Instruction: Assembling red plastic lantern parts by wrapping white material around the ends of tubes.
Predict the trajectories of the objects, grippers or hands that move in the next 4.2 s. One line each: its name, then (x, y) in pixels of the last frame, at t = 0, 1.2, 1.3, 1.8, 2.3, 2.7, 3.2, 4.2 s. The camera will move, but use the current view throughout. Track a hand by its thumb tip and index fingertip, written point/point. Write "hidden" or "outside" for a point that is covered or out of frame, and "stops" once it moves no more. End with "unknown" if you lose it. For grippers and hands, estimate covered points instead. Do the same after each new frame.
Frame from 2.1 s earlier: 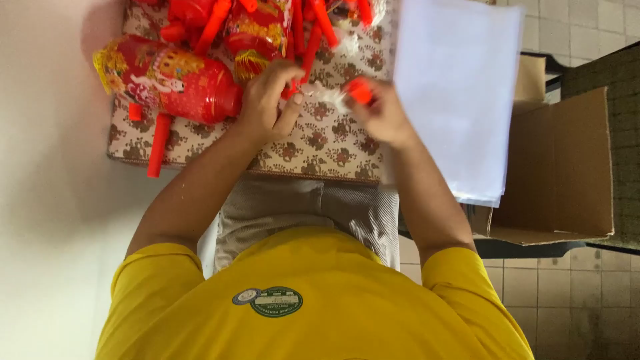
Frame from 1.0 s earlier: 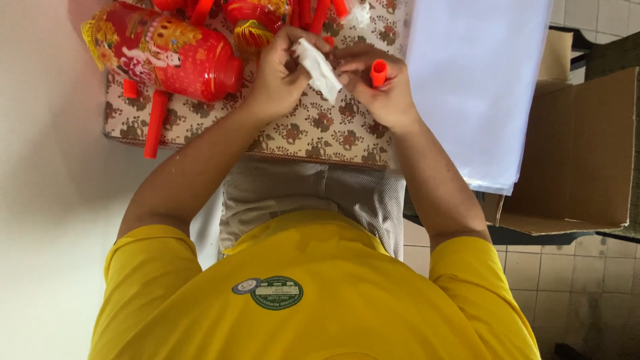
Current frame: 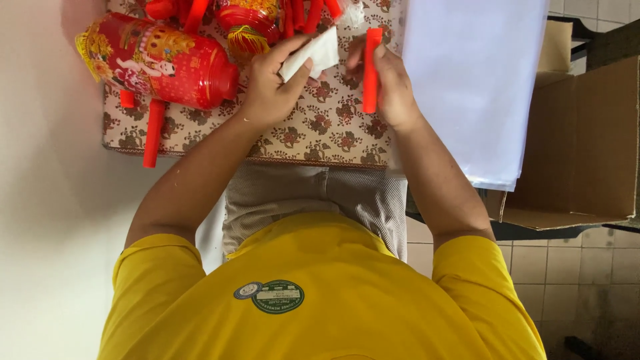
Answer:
red plastic tube: (371, 71) (333, 71) (337, 69) (330, 72) (337, 65) (326, 74) (332, 75) (342, 71)
white tissue: (312, 55) (332, 73) (328, 71) (320, 72) (317, 71) (321, 75) (321, 76) (327, 77)
left hand: (314, 64)/(315, 39) (333, 85)/(336, 68) (327, 81)/(330, 64) (319, 83)/(324, 68) (319, 79)/(324, 67) (320, 81)/(326, 68) (323, 84)/(329, 68) (325, 85)/(334, 69)
right hand: (380, 48)/(351, 66) (343, 77)/(337, 48) (352, 69)/(344, 50) (353, 64)/(343, 68) (365, 61)/(358, 45) (354, 73)/(345, 63) (357, 75)/(353, 58) (372, 60)/(370, 54)

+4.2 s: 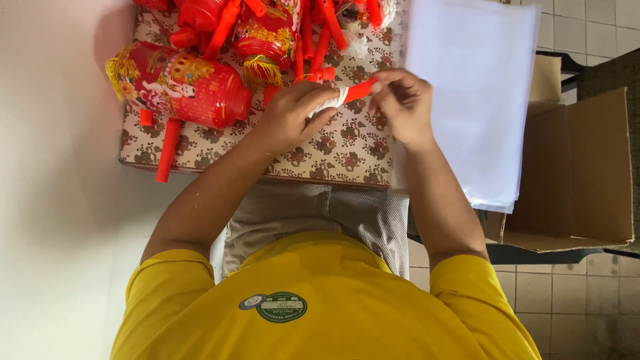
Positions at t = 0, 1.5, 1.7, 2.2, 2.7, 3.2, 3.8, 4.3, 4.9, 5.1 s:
red plastic tube: (347, 95) (342, 93) (352, 82) (343, 93) (341, 91) (355, 82) (341, 92) (344, 90) (339, 94) (337, 96)
white tissue: (333, 100) (329, 95) (328, 92) (338, 93) (329, 91) (324, 91) (335, 93) (320, 102) (328, 96) (328, 96)
left hand: (332, 107)/(340, 93) (329, 103)/(333, 88) (330, 103)/(332, 83) (331, 104)/(338, 91) (328, 99)/(334, 82) (325, 98)/(327, 82) (331, 102)/(338, 89) (325, 96)/(332, 93) (329, 100)/(337, 84) (332, 100)/(340, 82)
right hand: (375, 85)/(373, 80) (360, 96)/(355, 79) (375, 77)/(373, 59) (361, 91)/(360, 94) (358, 92)/(354, 82) (382, 74)/(377, 68) (361, 92)/(357, 80) (368, 88)/(368, 77) (357, 96)/(356, 88) (349, 98)/(348, 88)

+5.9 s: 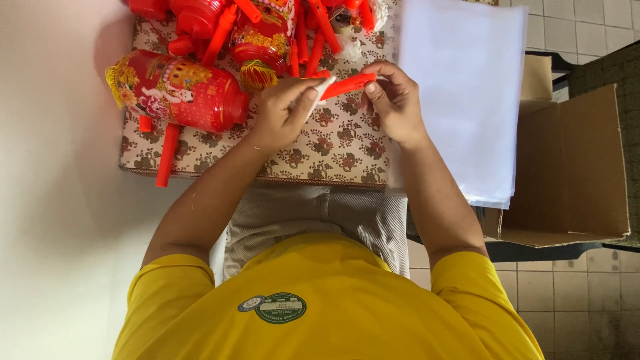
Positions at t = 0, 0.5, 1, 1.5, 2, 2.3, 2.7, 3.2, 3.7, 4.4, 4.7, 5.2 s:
red plastic tube: (342, 87) (319, 131) (337, 97) (326, 79) (331, 88) (335, 97) (334, 96) (337, 92) stops
white tissue: (321, 89) (330, 97) (345, 93) (379, 75) (335, 94) (338, 92) (331, 98) (330, 104) (340, 90) (341, 88) (345, 86) (327, 105)
left hand: (311, 90)/(328, 77) (324, 102)/(324, 96) (330, 111)/(331, 93) (317, 96)/(319, 75) (330, 113)/(327, 78) (335, 118)/(338, 89) (332, 116)/(335, 90) (334, 121)/(338, 86) (327, 118)/(338, 86) (327, 117)/(336, 86) (331, 124)/(335, 83) (324, 111)/(337, 82)
right hand: (367, 83)/(363, 74) (336, 115)/(327, 108) (359, 87)/(358, 83) (373, 73)/(387, 68) (337, 106)/(332, 97) (341, 97)/(341, 84) (335, 105)/(334, 91) (331, 107)/(328, 102) (349, 89)/(340, 81) (351, 91)/(341, 83) (349, 89)/(348, 80) (333, 108)/(326, 102)

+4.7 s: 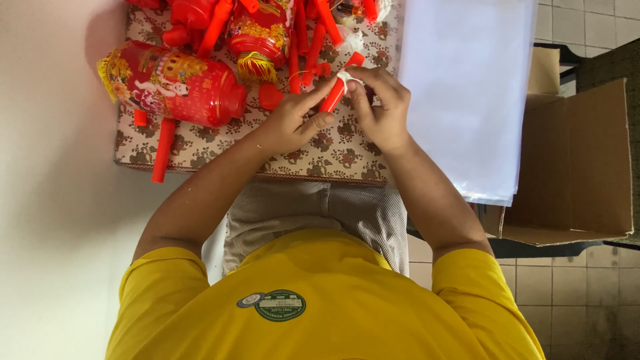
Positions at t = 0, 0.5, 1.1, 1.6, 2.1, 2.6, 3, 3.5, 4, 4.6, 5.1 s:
red plastic tube: (341, 84) (339, 83) (337, 74) (340, 80) (335, 77) (335, 80) (336, 83) (313, 82) (334, 133) (328, 128) (329, 121)
white tissue: (346, 79) (327, 100) (324, 103) (335, 89) (325, 97) (351, 82) (351, 81) (341, 95) (333, 101) (324, 108) hidden
left hand: (331, 119)/(336, 76) (324, 106)/(338, 75) (329, 113)/(330, 70) (331, 110)/(341, 69) (328, 107)/(328, 63) (328, 106)/(338, 70) (322, 104)/(336, 77) (311, 93)/(328, 81) (328, 151)/(353, 118) (329, 145)/(347, 130) (331, 135)/(347, 124)
right hand: (350, 83)/(349, 73) (333, 103)/(326, 96) (333, 104)/(322, 96) (342, 95)/(338, 85) (335, 97)/(326, 97) (356, 89)/(351, 79) (355, 86)/(351, 76) (349, 97)/(340, 94) (324, 113)/(320, 107) (337, 113)/(322, 105) (336, 114)/(332, 117)

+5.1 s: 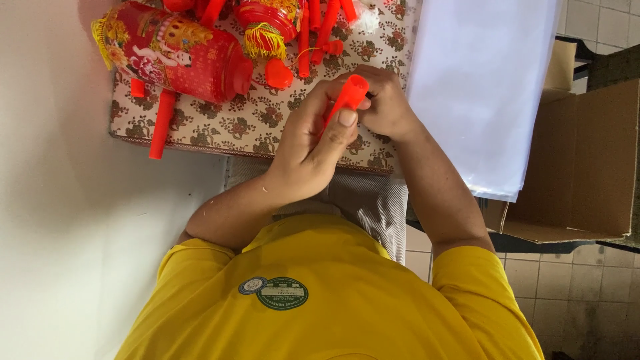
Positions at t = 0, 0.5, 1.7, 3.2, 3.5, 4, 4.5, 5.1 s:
red plastic tube: (347, 101) (349, 80) (344, 90) (341, 149) (340, 134) (337, 126) (336, 124) (319, 48)
white tissue: hidden hidden hidden (339, 90) (337, 90) (338, 89) (337, 91) (358, 62)
left hand: (350, 117)/(365, 106) (357, 89)/(370, 77) (350, 102)/(365, 82) (340, 159)/(363, 151) (337, 147)/(363, 136) (337, 137)/(359, 129) (336, 135)/(358, 125) (327, 57)/(340, 47)
right hand: (347, 96)/(343, 99) (350, 92)/(354, 100) (355, 94)/(343, 96) (341, 85)/(333, 83) (341, 87)/(331, 83) (342, 85)/(333, 83) (342, 86)/(333, 83) (364, 57)/(358, 49)

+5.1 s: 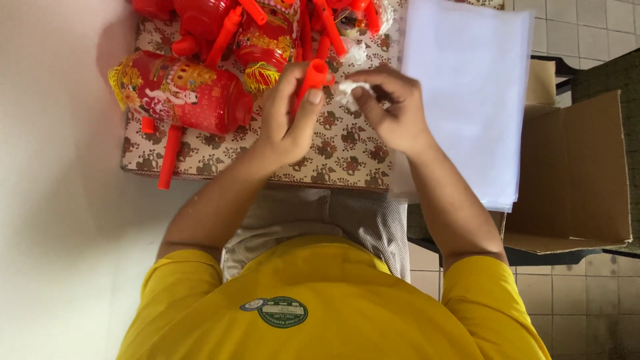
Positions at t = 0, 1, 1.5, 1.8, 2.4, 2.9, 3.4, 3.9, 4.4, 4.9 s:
red plastic tube: (311, 84) (317, 78) (318, 86) (317, 84) (317, 86) (321, 88) (321, 89) (318, 86) (319, 90) (322, 90)
white tissue: (348, 93) (365, 68) (366, 75) (368, 80) (362, 78) (364, 81) (361, 81) (353, 83) (360, 84) (367, 86)
left hand: (318, 92)/(330, 82) (325, 86)/(325, 72) (326, 91)/(327, 79) (328, 90)/(329, 75) (330, 91)/(332, 75) stops
right hand: (353, 89)/(347, 82) (376, 64)/(355, 59) (352, 79)/(356, 61) (355, 75)/(345, 73) (354, 75)/(344, 70) (349, 78)/(343, 73) (345, 79)/(342, 71) (347, 79)/(334, 65) (343, 86)/(342, 77) (347, 90)/(351, 88)

